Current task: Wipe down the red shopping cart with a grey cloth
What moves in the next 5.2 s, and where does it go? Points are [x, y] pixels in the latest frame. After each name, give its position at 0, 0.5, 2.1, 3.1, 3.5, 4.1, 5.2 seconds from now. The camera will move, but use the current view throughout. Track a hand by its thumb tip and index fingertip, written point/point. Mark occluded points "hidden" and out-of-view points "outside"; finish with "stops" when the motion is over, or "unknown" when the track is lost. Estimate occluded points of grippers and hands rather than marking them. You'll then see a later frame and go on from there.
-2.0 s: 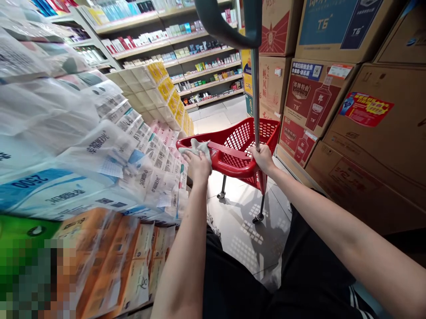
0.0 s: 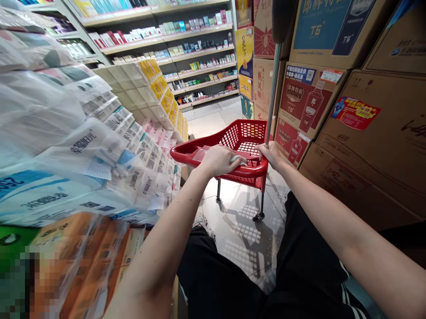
red shopping cart: [238, 151] [236, 151] [239, 155] [243, 155] [240, 156] [239, 153] [247, 151]
grey cloth: [240, 160] [245, 175] hidden [210, 163] [209, 149] [198, 147] [217, 153]
left hand: [241, 159]/[236, 163] [255, 161]/[245, 169] unknown
right hand: [256, 147]/[260, 157] [254, 149]/[258, 157] [264, 145]/[268, 154] [277, 138]/[283, 120] [242, 151]/[250, 156] [241, 145]/[249, 154] [249, 145]/[258, 152]

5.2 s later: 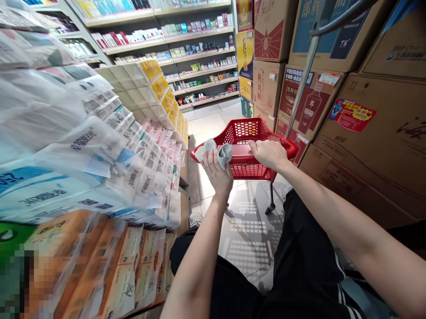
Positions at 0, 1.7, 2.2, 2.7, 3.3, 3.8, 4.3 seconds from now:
grey cloth: [216, 152] [181, 148] [220, 163] [215, 177] [232, 169] [238, 164] [217, 143]
left hand: [227, 162]/[217, 149] [189, 151]/[193, 155] [213, 141]/[204, 138] [220, 148]/[215, 156] [233, 164]/[228, 148] [231, 146]/[228, 153] [212, 126]/[204, 126]
right hand: [247, 144]/[256, 152] [253, 140]/[262, 149] [253, 140]/[262, 149] [253, 141]/[262, 149] [261, 137]/[267, 146] [259, 137]/[265, 146] [255, 136]/[262, 147]

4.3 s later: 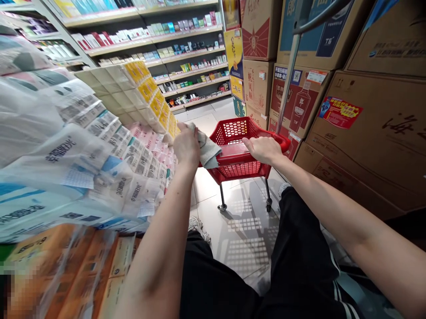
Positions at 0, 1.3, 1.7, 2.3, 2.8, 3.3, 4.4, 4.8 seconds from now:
grey cloth: [206, 148] [239, 147] [236, 149] [239, 147] [241, 148] [231, 149] [222, 149] [248, 147]
left hand: [200, 131]/[191, 132] [239, 139]/[235, 146] [249, 138]/[244, 144] [246, 135]/[243, 142] [246, 137]/[242, 146] [234, 139]/[230, 151] [239, 166]/[234, 152] [258, 162]/[267, 147]
right hand: [243, 140]/[252, 150] [254, 137]/[263, 147] [255, 136]/[262, 146] [256, 137]/[264, 148] [257, 137]/[265, 149] [258, 140]/[267, 151] [263, 133]/[266, 148] [267, 135]/[268, 149]

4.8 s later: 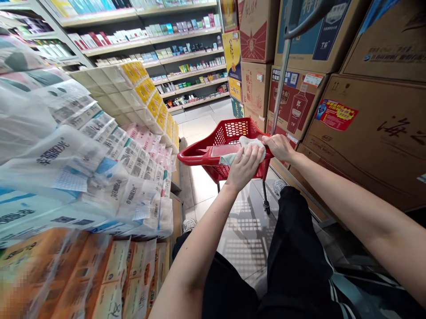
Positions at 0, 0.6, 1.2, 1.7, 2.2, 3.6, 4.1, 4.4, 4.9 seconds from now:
red shopping cart: [233, 148] [237, 151] [237, 152] [236, 150] [240, 153] [241, 159] [243, 157] [241, 156] [241, 154]
grey cloth: [245, 149] [211, 160] [204, 162] [199, 162] [205, 172] [214, 171] [222, 163] [214, 164] [205, 159]
left hand: [255, 164]/[264, 150] [223, 165]/[218, 150] [204, 156]/[205, 156] [195, 153]/[201, 155] [209, 150]/[207, 159] [209, 161]/[213, 163] [217, 150]/[219, 160] [219, 169]/[218, 157] [193, 164]/[198, 156]
right hand: [264, 137]/[265, 151] [266, 142]/[265, 154] [267, 142]/[265, 152] [268, 141]/[267, 152] [251, 138]/[253, 146] [223, 147]/[234, 154] [228, 147]/[233, 151] stops

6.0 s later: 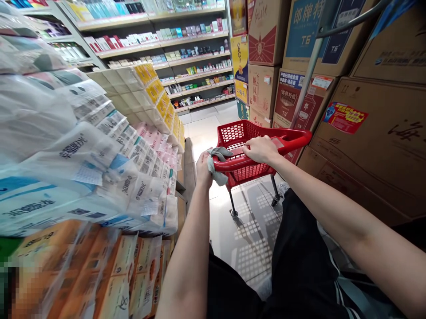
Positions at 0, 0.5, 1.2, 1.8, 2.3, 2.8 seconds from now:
grey cloth: [218, 164] [226, 165] [230, 163] [227, 169] [228, 167] [228, 184]
left hand: [208, 152]/[213, 149] [216, 159]/[224, 153] [231, 159]/[232, 154] [221, 150]/[227, 149] [220, 148]/[227, 145] [204, 168]/[220, 171]
right hand: [244, 147]/[248, 153] [249, 146]/[253, 152] [256, 146]/[256, 148] [238, 149]/[249, 154] stops

